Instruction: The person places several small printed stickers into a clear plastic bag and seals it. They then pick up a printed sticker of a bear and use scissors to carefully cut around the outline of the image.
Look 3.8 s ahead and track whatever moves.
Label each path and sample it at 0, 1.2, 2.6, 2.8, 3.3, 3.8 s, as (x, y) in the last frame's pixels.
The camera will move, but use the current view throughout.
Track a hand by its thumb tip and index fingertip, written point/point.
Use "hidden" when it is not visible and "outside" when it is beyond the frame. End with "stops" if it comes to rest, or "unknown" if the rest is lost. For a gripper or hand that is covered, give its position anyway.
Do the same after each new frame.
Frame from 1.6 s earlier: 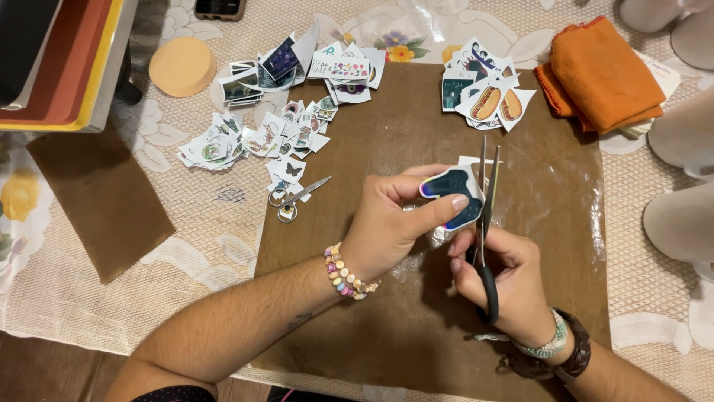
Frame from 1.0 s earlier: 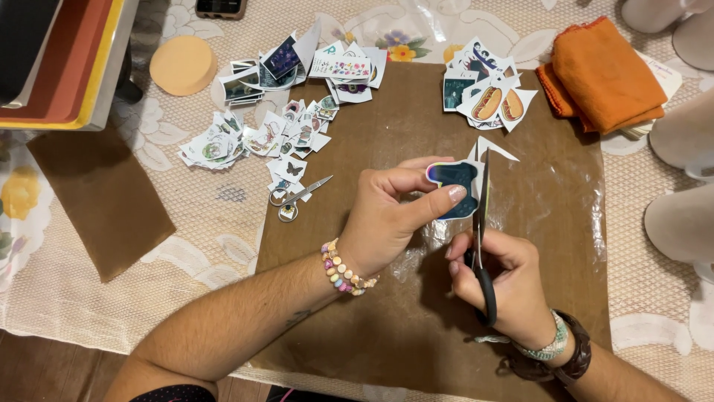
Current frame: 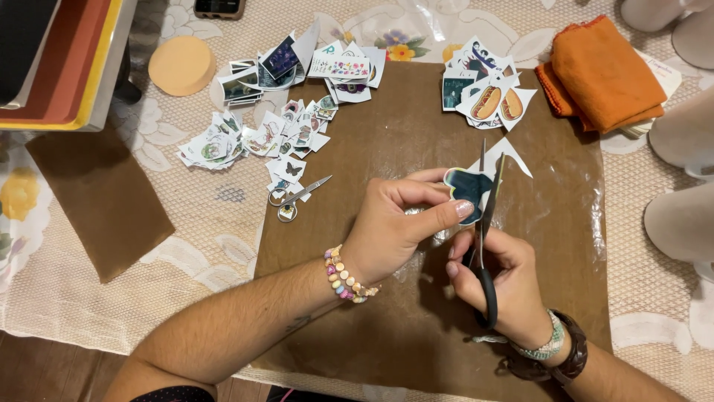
white paper offcut: (502, 155) (500, 169) (496, 172) (497, 172) (493, 176) (486, 175)
left hand: (465, 207)/(468, 214) (464, 214)/(458, 217) (462, 217)/(454, 216) (461, 217)/(453, 214) (465, 218)/(456, 220) (471, 221)/(446, 232)

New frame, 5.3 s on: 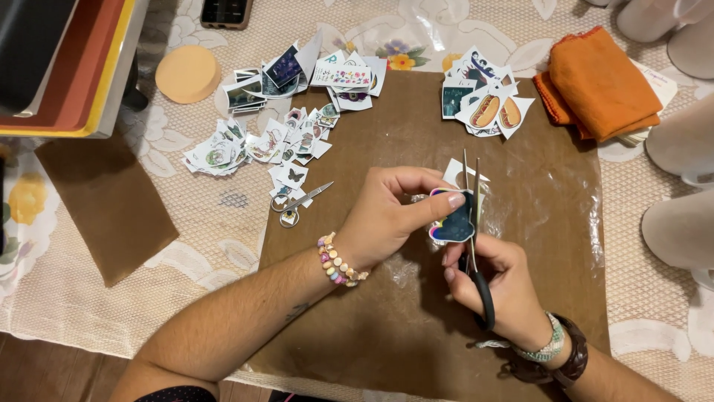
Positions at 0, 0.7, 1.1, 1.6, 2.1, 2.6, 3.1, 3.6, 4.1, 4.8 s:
black-handled scissors: (472, 239) (476, 240) (476, 241) (480, 241) (481, 240) (484, 238) stops
dark teal sticker with rainbow edge: (453, 217) (456, 222) (457, 223) (460, 227) (465, 231) (471, 232) (476, 234) (482, 235) (484, 235) (466, 225)
white paper offcut: (461, 174) (464, 179) (464, 179) (468, 182) (471, 183) (474, 185) (474, 186) (474, 189) (471, 191) (449, 178)
left hand: (458, 200)/(460, 203) (460, 208)/(462, 201) (461, 209)/(462, 202) (464, 213)/(463, 206) (466, 217)/(464, 210) (467, 219)/(465, 210) (468, 223)/(466, 213) (473, 225)/(469, 233) (482, 226)/(462, 250) (464, 211)/(465, 205)

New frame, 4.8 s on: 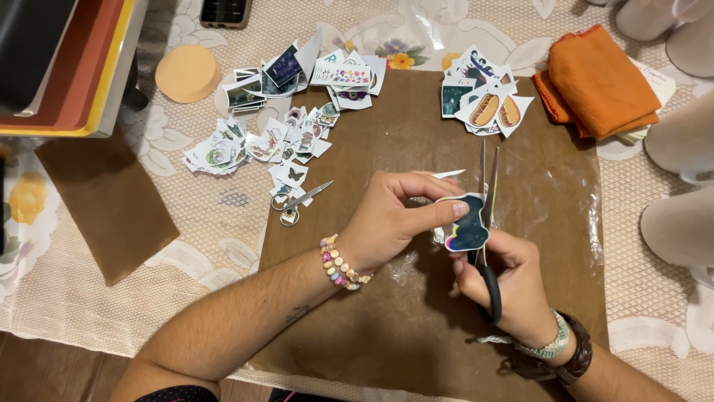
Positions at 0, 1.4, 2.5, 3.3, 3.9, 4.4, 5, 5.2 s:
dark teal sticker with rainbow edge: (465, 223) (461, 215) (457, 208) (453, 201) (455, 210) (455, 208) (451, 199) (450, 197)
white paper offcut: (448, 176) (442, 178) (456, 165) (458, 155) (464, 164) (464, 160) (474, 166) (475, 167)
left hand: (463, 210)/(464, 203) (463, 211)/(465, 213) (461, 204)/(461, 208) (458, 200)/(460, 193) (465, 213)/(463, 225) (464, 212)/(467, 213) (460, 202)/(461, 207) (460, 201)/(462, 204)

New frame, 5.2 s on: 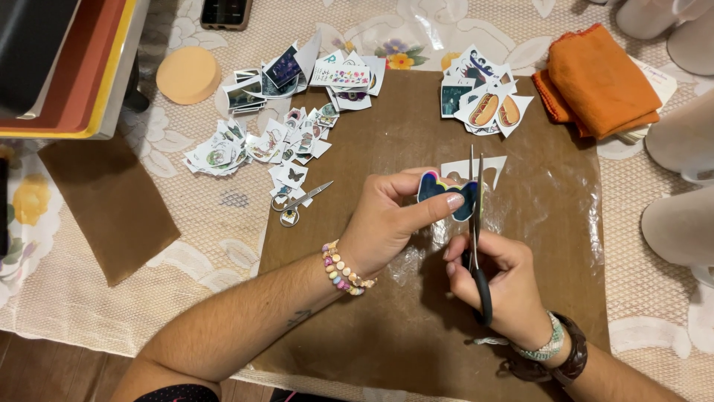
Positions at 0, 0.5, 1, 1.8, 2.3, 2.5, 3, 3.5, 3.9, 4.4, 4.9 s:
dark teal sticker with rainbow edge: (448, 197) (449, 199) (451, 203) (455, 212) (456, 213) (457, 212) (458, 214) (458, 213) (454, 209) (452, 206) (449, 198)
white paper offcut: (473, 166) (474, 171) (474, 175) (475, 179) (476, 181) (476, 182) (478, 186) (479, 188) (478, 184) (477, 182) (470, 178)
left hand: (459, 200)/(461, 203) (459, 203)/(461, 205) (460, 208)/(461, 200) (463, 216)/(465, 205) (463, 217)/(466, 208) (462, 217)/(465, 210) (463, 218)/(463, 214) (473, 215)/(452, 246) (467, 214)/(460, 225) (462, 210)/(458, 219) (458, 203)/(455, 207)

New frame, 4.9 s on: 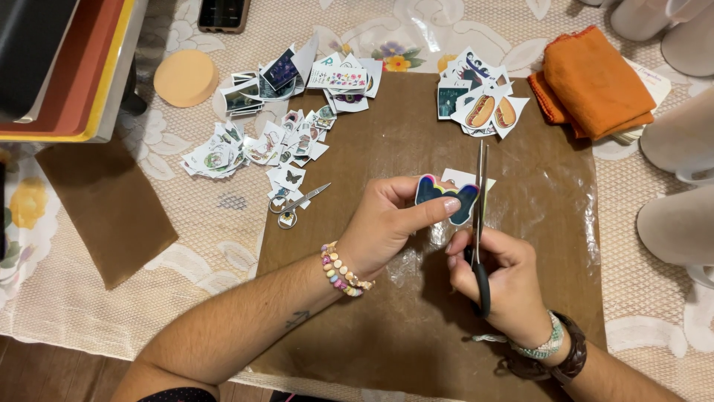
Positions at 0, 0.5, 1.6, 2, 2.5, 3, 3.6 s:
black-handled scissors: (477, 230) (477, 229) (467, 234) (469, 235) (471, 236) (471, 236) (509, 220)
dark teal sticker with rainbow edge: (446, 201) (443, 192) (435, 168) (442, 175) (448, 185) (449, 183) (442, 174)
white paper offcut: (466, 181) (457, 177) (439, 229) stops
left hand: (455, 206)/(452, 210) (451, 198)/(453, 196) (438, 171)/(444, 163) (449, 194)/(453, 193) (455, 203)/(455, 205) (453, 199)/(454, 201) (439, 186)/(444, 167)
right hand: (451, 259)/(452, 258) (450, 260)/(451, 258) (443, 266)/(444, 266) (446, 266)/(447, 266) (447, 265)/(450, 265) (449, 267)/(449, 265) (465, 242)/(471, 244)

